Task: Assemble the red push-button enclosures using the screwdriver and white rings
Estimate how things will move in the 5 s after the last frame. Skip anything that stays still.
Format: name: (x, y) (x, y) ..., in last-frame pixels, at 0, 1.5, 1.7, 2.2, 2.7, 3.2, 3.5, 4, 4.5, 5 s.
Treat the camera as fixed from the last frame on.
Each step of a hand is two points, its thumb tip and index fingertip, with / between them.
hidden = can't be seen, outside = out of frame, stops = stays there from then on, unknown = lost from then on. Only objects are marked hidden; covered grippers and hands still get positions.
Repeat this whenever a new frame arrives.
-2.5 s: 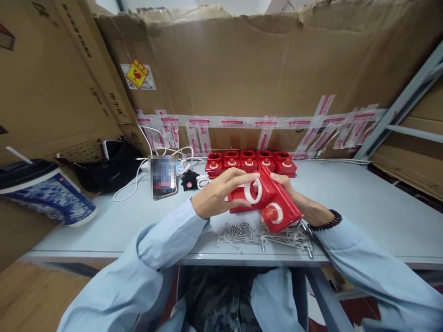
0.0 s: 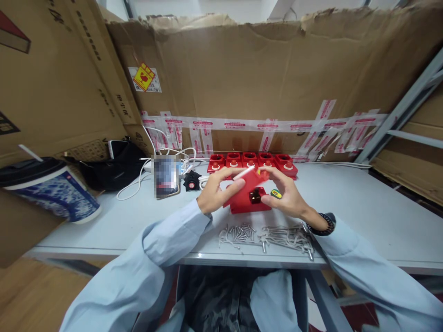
red enclosure cover: (248, 183) (261, 171) (260, 173) (260, 173) (260, 173) (262, 172) (258, 173) (257, 173) (257, 176) (254, 178)
white plastic ring: (244, 172) (271, 164) (269, 166) (268, 166) (269, 165) (269, 167) (267, 168) (265, 170) stops
black square component with pink label: (192, 181) (192, 181) (192, 181) (193, 182) (193, 182) (201, 178) (246, 194) (238, 196) (246, 186) (251, 195)
left hand: (245, 182)/(249, 171) (192, 196)/(189, 189) (192, 207)/(191, 194) (192, 202)/(190, 190) (194, 183)/(194, 179) (200, 168)/(202, 164) (243, 183)/(247, 185) (244, 201)/(240, 196) (244, 184)/(245, 181) (251, 195)/(254, 192)
right hand: (257, 198)/(256, 170) (269, 170)/(272, 165) (266, 173)/(270, 166) (266, 174)/(270, 166) (266, 174)/(271, 166) (268, 167)/(269, 172) (266, 168)/(267, 179) (264, 170)/(266, 180) (263, 170)/(262, 179) (261, 171)/(261, 182)

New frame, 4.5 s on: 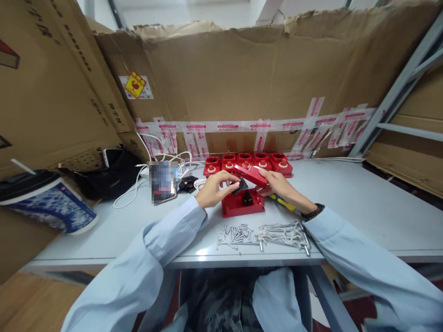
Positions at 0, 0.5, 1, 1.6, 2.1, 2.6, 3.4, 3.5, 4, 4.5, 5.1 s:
black square component with pink label: (239, 186) (245, 194) stops
left hand: (239, 185)/(240, 182) (246, 195)/(249, 191) (246, 195)/(251, 192) (247, 195)/(251, 189) (208, 178)/(209, 176) (190, 205)/(186, 196) (184, 201)/(185, 197) (181, 201)/(182, 198) (240, 197)/(239, 187) (247, 197)/(246, 190) (247, 198)/(246, 193)
right hand: (257, 169)/(257, 178) (256, 171)/(256, 182) (256, 171)/(255, 180) (257, 169)/(258, 179) (259, 170)/(260, 168) stops

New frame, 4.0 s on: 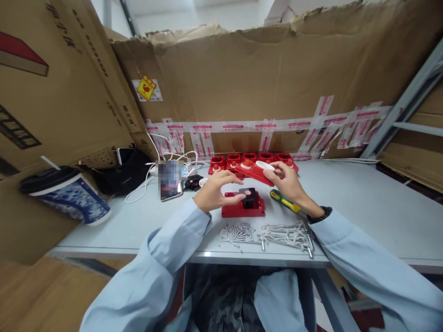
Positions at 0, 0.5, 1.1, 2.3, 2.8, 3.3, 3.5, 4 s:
red enclosure cover: (256, 172) (257, 172) (256, 172) (242, 194) (242, 196) stops
white plastic ring: (265, 166) (266, 165) (266, 165) (250, 188) (248, 191) stops
left hand: (243, 196)/(243, 186) (250, 197)/(250, 190) (251, 198)/(250, 192) (246, 206)/(248, 183) (246, 209)/(250, 183) (245, 209)/(249, 185) (246, 211)/(248, 188) (247, 214)/(247, 191)
right hand: (264, 171)/(266, 168) (264, 170)/(267, 168) (264, 170)/(267, 169) (253, 203)/(247, 194) (254, 202)/(246, 195) (253, 205)/(246, 196) (254, 207)/(247, 197) (252, 209)/(247, 199)

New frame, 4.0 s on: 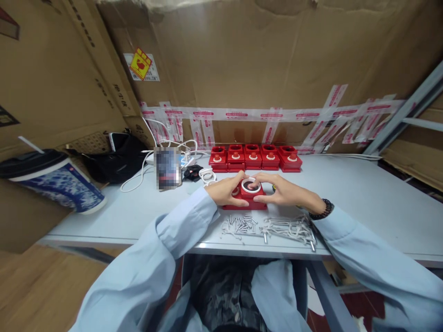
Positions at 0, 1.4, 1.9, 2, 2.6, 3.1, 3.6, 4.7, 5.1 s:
left hand: (249, 206)/(249, 183) (249, 206)/(249, 181) (250, 204)/(250, 181) (250, 205)/(249, 181) (240, 173)/(250, 176) (233, 185)/(242, 175) (223, 197)/(221, 195) (225, 197)/(220, 187) (221, 201)/(221, 199)
right hand: (256, 202)/(250, 192) (257, 203)/(247, 181) stops

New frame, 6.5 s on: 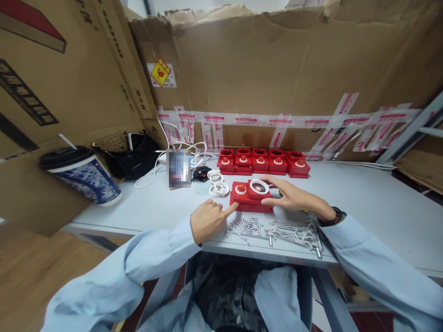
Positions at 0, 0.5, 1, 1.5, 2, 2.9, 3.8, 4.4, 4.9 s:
left hand: (222, 215)/(235, 204) (231, 200)/(238, 185) (252, 210)/(247, 185) (252, 210)/(249, 182) (255, 209)/(249, 188) (256, 209)/(247, 191) (255, 209)/(246, 191) (260, 212)/(258, 181) (259, 213)/(254, 187)
right hand: (263, 203)/(256, 182) (263, 203)/(256, 183) (263, 204)/(255, 183) (263, 205)/(255, 184) (262, 204)/(254, 181) (263, 203)/(258, 198) (262, 204)/(254, 181) (262, 203)/(255, 178) (288, 202)/(289, 195)

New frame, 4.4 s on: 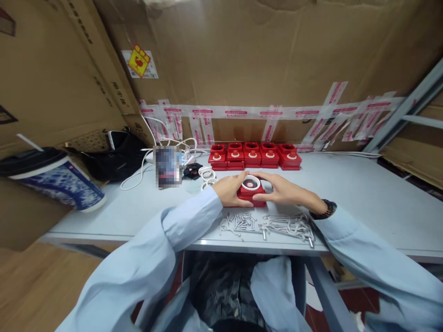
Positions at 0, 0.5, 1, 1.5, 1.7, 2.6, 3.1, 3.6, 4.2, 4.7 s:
green and yellow screwdriver: hidden (288, 191) (301, 152) (268, 178) (269, 179) (281, 173) (302, 151) (290, 154) stops
right hand: (255, 198)/(247, 172) (281, 195)/(282, 187) (295, 148)/(303, 139) (263, 177)/(273, 168) (261, 183)/(271, 170) (272, 176)/(280, 161) (293, 147)/(307, 139) (284, 150)/(295, 144) (281, 152)/(292, 146) (280, 154)/(290, 146)

